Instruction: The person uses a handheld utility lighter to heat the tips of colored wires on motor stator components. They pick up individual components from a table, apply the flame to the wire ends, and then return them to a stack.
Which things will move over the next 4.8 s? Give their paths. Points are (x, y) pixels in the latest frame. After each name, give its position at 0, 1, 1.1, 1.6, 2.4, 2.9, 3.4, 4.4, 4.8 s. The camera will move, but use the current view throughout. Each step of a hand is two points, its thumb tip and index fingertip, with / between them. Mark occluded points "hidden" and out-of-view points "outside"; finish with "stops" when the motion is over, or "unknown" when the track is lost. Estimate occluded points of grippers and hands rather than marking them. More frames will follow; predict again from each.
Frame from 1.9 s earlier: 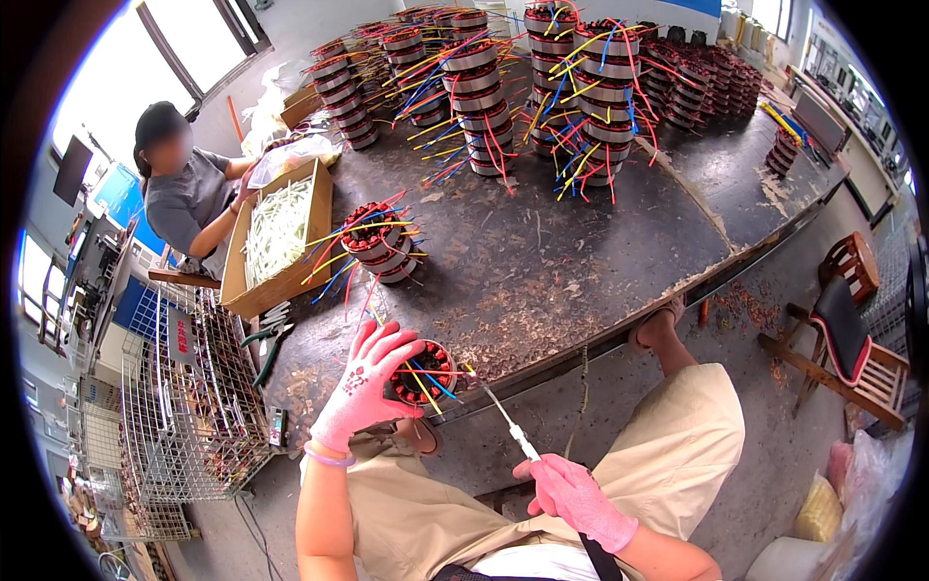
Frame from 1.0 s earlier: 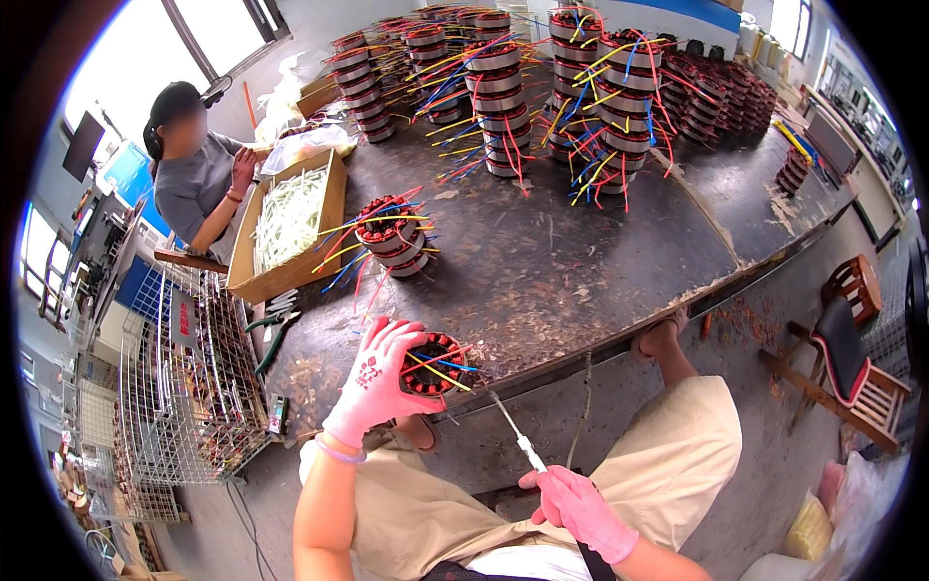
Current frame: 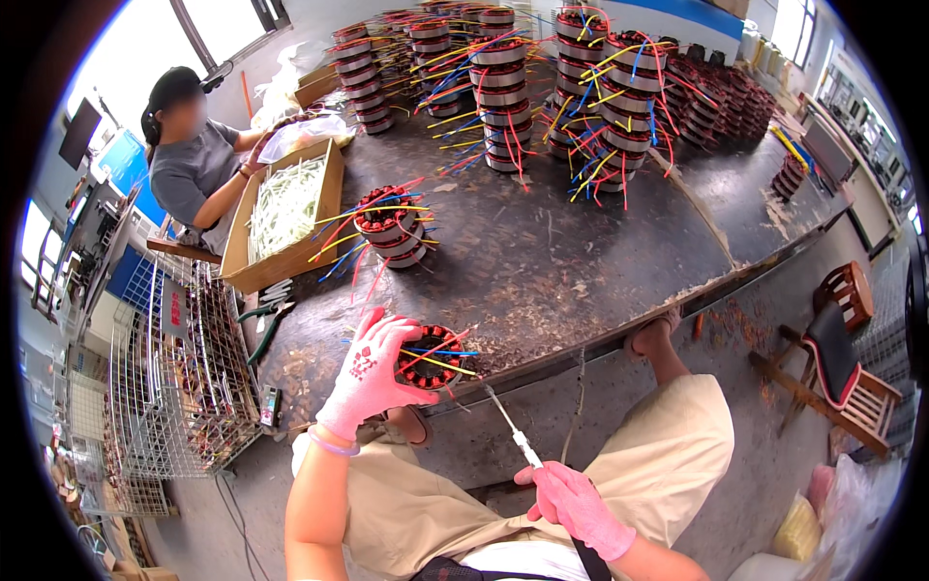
utility lighter torch with metal nozzle: (527, 450) (525, 451) (526, 451) (525, 452) (527, 452) (566, 444) (636, 422) (649, 407) (648, 412)
motor stator with colored wires: (427, 357) (426, 357) (426, 357) (427, 357) (429, 357) (422, 364) (388, 318) (376, 202) (375, 202)
right hand: (539, 472)/(518, 481) (538, 471)/(516, 481) (538, 471)/(516, 482) (537, 472)/(515, 482) (537, 472)/(516, 482) (580, 467)/(556, 474) (641, 447)/(617, 451) (655, 422)/(639, 454) (654, 426)/(641, 461)

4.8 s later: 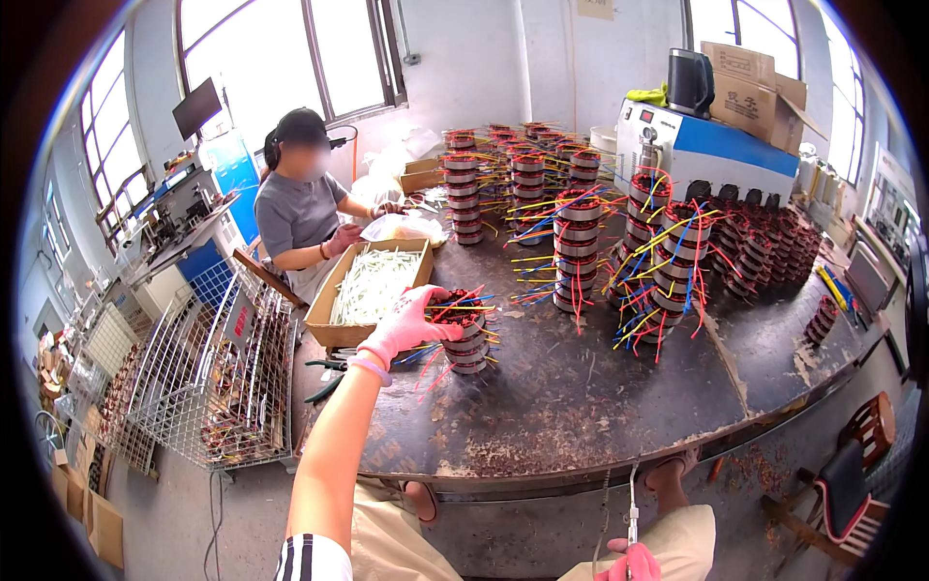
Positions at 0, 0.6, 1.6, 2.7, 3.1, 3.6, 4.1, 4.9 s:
utility lighter torch with metal nozzle: (633, 529) (634, 535) (642, 539) (644, 536) (646, 538) (663, 530) (689, 524) (688, 523)
tall stack of wired stators: (671, 285) (671, 285) (671, 285) (671, 285) (671, 285) (671, 285) (660, 281) (650, 286)
motor stator with colored wires: (688, 222) (688, 222) (688, 222) (688, 222) (688, 222) (688, 222) (688, 222) (666, 226)
left hand: (459, 336)/(443, 295) (465, 337)/(453, 292) (475, 326)/(457, 291) (469, 329)/(455, 289) (471, 329)/(457, 290) (602, 381)/(595, 351) (660, 336)/(622, 303) (640, 335)/(618, 304)
right hand: (635, 541)/(617, 568) (636, 547)/(619, 576) (644, 551)/(618, 573) (649, 549)/(631, 580) (647, 550)/(631, 580) (664, 549)/(643, 566) (692, 539)/(664, 535) (690, 540)/(664, 536)

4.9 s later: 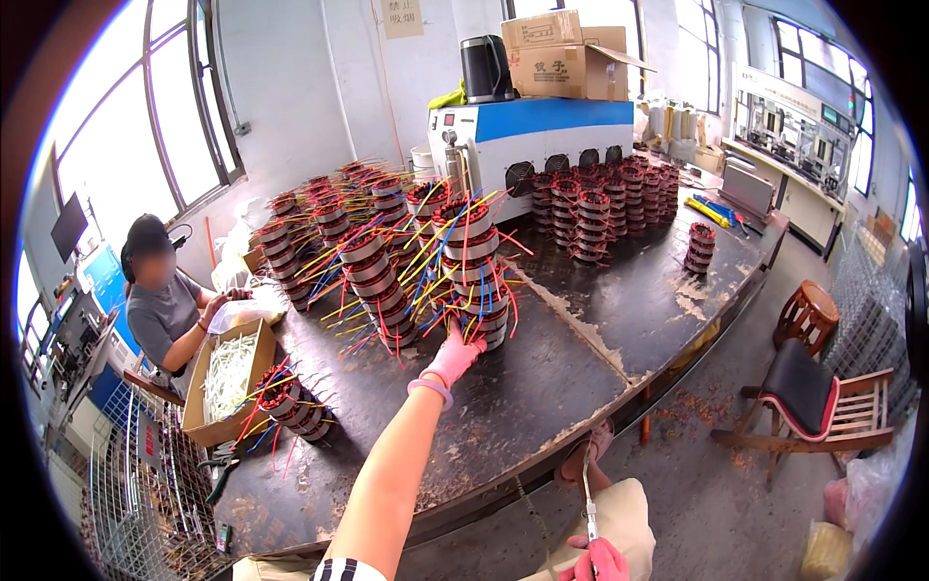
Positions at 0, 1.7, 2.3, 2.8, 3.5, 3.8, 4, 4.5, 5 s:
utility lighter torch with metal nozzle: (591, 523) (579, 543) (576, 543) (586, 546) (459, 578) (451, 575) (448, 576) (442, 579) outside
tall stack of wired stators: (476, 290) (445, 364) stops
motor stator with colored wires: (464, 227) (425, 284) (410, 294) (360, 285) (313, 500) stops
left hand: (484, 342)/(455, 318) (436, 419)/(442, 404) (340, 319)/(333, 272) (386, 335)/(354, 236) (339, 526)/(315, 470) (341, 528)/(326, 472) (342, 518)/(320, 466) (360, 508)/(320, 456) (336, 525)/(306, 468)
right hand: (599, 540)/(569, 542) (573, 570)/(563, 553) (588, 554)/outside (592, 562)/outside outside outside outside outside outside

